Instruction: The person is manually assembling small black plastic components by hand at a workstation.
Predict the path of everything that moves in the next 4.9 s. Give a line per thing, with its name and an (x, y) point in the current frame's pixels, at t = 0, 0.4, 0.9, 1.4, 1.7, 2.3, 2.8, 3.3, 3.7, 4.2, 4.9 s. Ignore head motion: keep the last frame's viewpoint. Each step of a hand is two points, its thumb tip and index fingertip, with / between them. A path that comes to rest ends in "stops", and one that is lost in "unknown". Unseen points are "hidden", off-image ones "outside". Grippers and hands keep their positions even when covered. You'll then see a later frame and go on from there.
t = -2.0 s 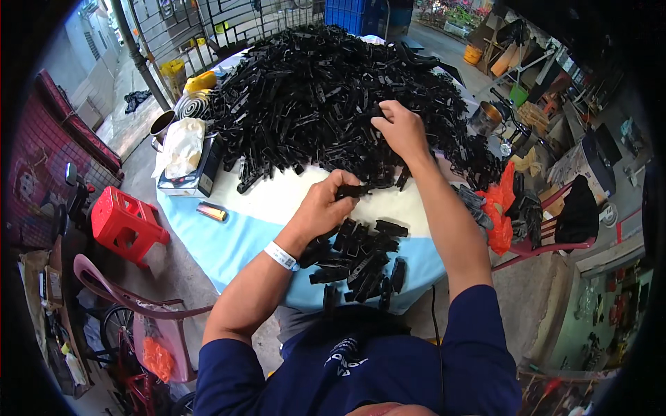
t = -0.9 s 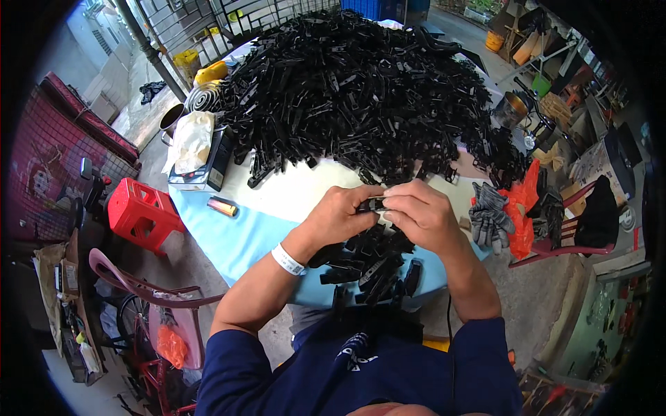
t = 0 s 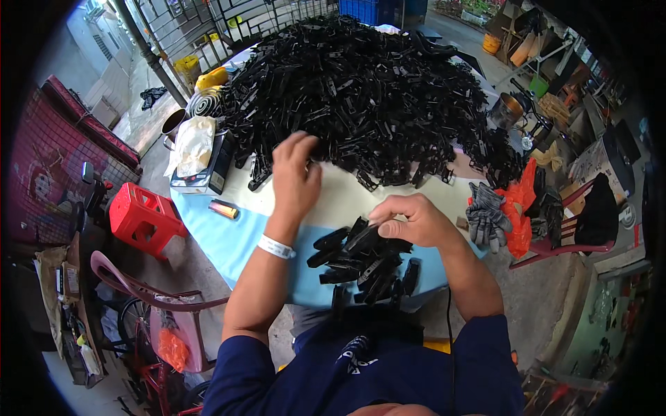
small black plastic clip piece: hidden (356, 190) (333, 175) (343, 179) (366, 194) (371, 191) hidden hidden hidden hidden hidden
black plastic clip body: hidden hidden hidden hidden hidden hidden hidden (336, 152) (361, 171) (365, 170) (366, 192)
left hand: (316, 169)/(320, 147) (342, 191)/(346, 182) (334, 180)/(334, 173) (329, 178)/(337, 172) (354, 198)/(358, 191) (353, 191)/(362, 187) (358, 179)/(365, 159) (330, 161)/(325, 149) (355, 180)/(357, 163) (359, 179)/(362, 165) (360, 186)/(367, 186)
right hand: (380, 225)/(374, 216) (381, 197)/(377, 179) (412, 158)/(413, 152) (387, 204)/(386, 196) (384, 197)/(382, 189) (408, 182)/(402, 177) (410, 182)/(408, 178) (365, 204)/(361, 203) (381, 178)/(383, 171) (380, 178)/(382, 172) (443, 152)/(442, 136)

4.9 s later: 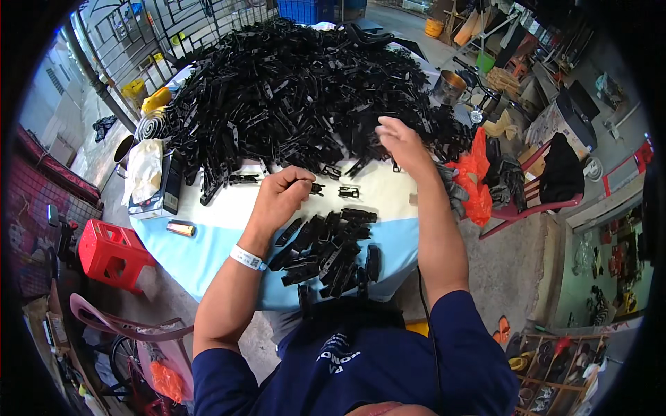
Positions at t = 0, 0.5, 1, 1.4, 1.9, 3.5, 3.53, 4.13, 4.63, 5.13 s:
black plastic clip body: (312, 188) (312, 186) (313, 186) (300, 182) (311, 186) hidden hidden hidden hidden hidden
small black slotted insert: (349, 191) (349, 191) (349, 191) (349, 191) (349, 191) (349, 191) (349, 191) (331, 186) (307, 178) hidden
small black slotted insert: hidden hidden (420, 117) (341, 150) (309, 171) hidden hidden hidden hidden hidden
black plastic clip body: hidden hidden hidden hidden hidden (285, 181) (285, 181) (282, 168) (292, 174) (297, 176)
left hand: (305, 183)/(312, 183) (306, 182)/(313, 179) (305, 181)/(311, 179) (308, 187)/(309, 176) (308, 182)/(316, 185) (271, 171)/(273, 162) (275, 175)/(276, 166) (285, 175)/(285, 160) (294, 181)/(288, 170) (307, 185)/(300, 164)
right hand: (385, 136)/(383, 121) (432, 111)/(437, 116) (416, 106)/(413, 102) (351, 140)/(349, 121) (313, 178)/(301, 159) (337, 172)/(326, 167) (339, 161)/(330, 157) (348, 188)/(347, 184) (316, 185)/(315, 181) (313, 172)/(315, 171)

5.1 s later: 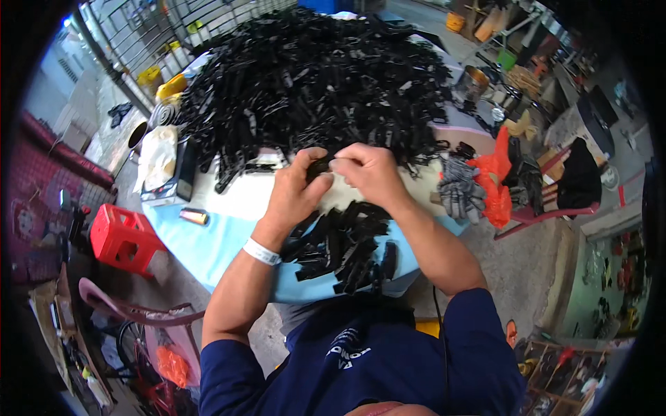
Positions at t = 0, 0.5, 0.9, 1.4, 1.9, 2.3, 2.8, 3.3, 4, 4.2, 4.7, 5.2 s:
black plastic clip body: (318, 166) (318, 162) (301, 155) (287, 149) (297, 150) (316, 155) (320, 161) (332, 196) hidden hidden hidden hidden
black plastic clip body: hidden hidden hidden hidden hidden hidden hidden hidden (257, 143) (269, 142) (300, 157) (314, 162)
left hand: (328, 176)/(322, 154) (315, 165)/(322, 159) (307, 157)/(312, 148) (294, 147)/(298, 139) (298, 150)/(301, 139) (321, 167)/(321, 147) (322, 168)/(319, 147) (279, 146)/(289, 118) (257, 152)/(255, 138) (278, 151)/(272, 131) (307, 165)/(309, 149) (319, 174)/(325, 146)
right hand: (335, 163)/(337, 162) (391, 140)/(390, 126) (386, 138)/(384, 127) (332, 192)/(319, 185) (338, 156)/(321, 150) (341, 150)/(339, 147) (331, 157)/(336, 160) (346, 183)/(340, 174) (317, 175)/(307, 177) (323, 162)/(316, 157) (342, 145)/(342, 139) (334, 159)/(333, 152)

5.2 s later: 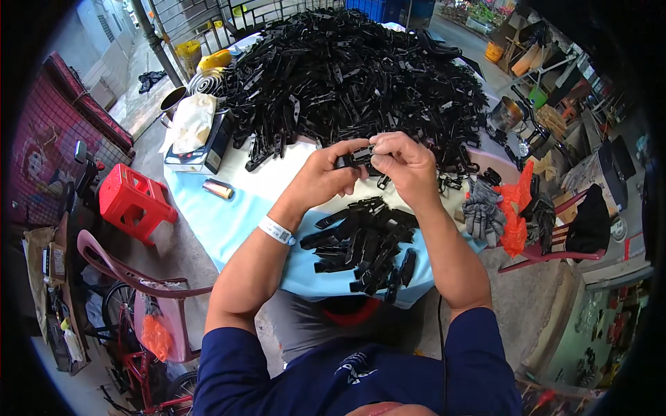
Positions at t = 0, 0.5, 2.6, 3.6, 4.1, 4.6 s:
black plastic clip body: (354, 158) (355, 143) hidden hidden hidden hidden
black plastic clip body: hidden hidden (328, 156) (322, 144) (335, 142) (358, 151)
left hand: (356, 171)/(365, 146) (337, 146)/(346, 135) (312, 154)/(327, 144) (325, 146)/(319, 141) (335, 149)/(340, 136) (352, 162)/(356, 143)
right hand: (374, 160)/(375, 152) (377, 158)/(373, 145) (396, 149)/(385, 150) (380, 192)/(375, 183) (390, 157)/(388, 151) (379, 157)/(380, 153)

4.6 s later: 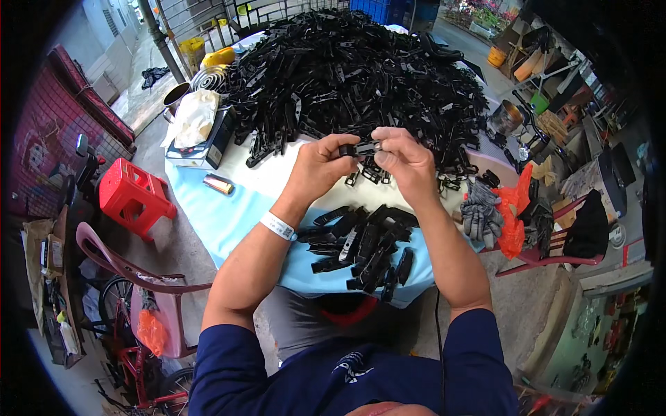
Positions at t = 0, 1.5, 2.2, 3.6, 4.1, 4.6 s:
black plastic clip body: hidden (337, 143) (338, 147) (358, 153) (369, 203) hidden
left hand: (351, 161)/(355, 142) (338, 144)/(341, 144) (340, 152)/(339, 143) (350, 157)/(356, 137) (363, 187)/(370, 186) (357, 164)/(359, 133)
right hand: (377, 156)/(378, 152) (417, 142)/(415, 129) (405, 162)/(411, 157) (367, 164)/(367, 147) (389, 143)/(389, 134) (366, 149)/(372, 137)

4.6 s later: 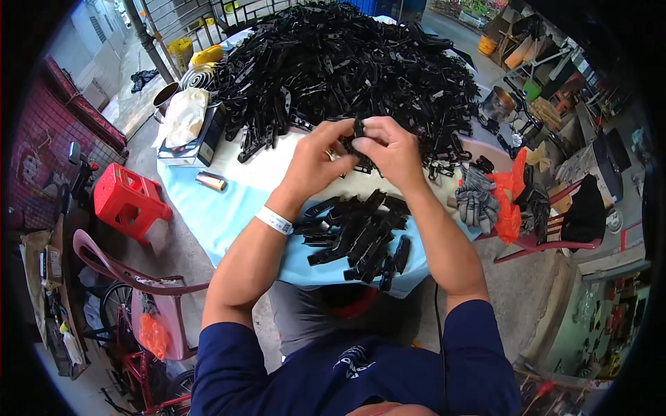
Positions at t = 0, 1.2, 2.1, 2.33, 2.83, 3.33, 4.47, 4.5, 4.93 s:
black plastic clip body: (356, 135) (347, 147) (329, 138) (335, 141) (351, 151) (349, 152) (353, 148) (355, 146) (361, 162)
left hand: (350, 153)/(351, 122) (348, 154)/(354, 127) (333, 140)/(336, 140) (339, 147)/(338, 136) (353, 161)/(356, 143) (356, 161)/(353, 143) (356, 155)/(360, 134) (354, 153)/(359, 133) (349, 166)/(363, 148)
right hand: (358, 138)/(364, 126) (363, 133)/(363, 138) (398, 159)/(407, 146) (400, 145)/(400, 127) (366, 152)/(367, 142) (355, 148)/(356, 147) (362, 144)/(356, 133) (366, 143)/(357, 135) (392, 130)/(384, 124)

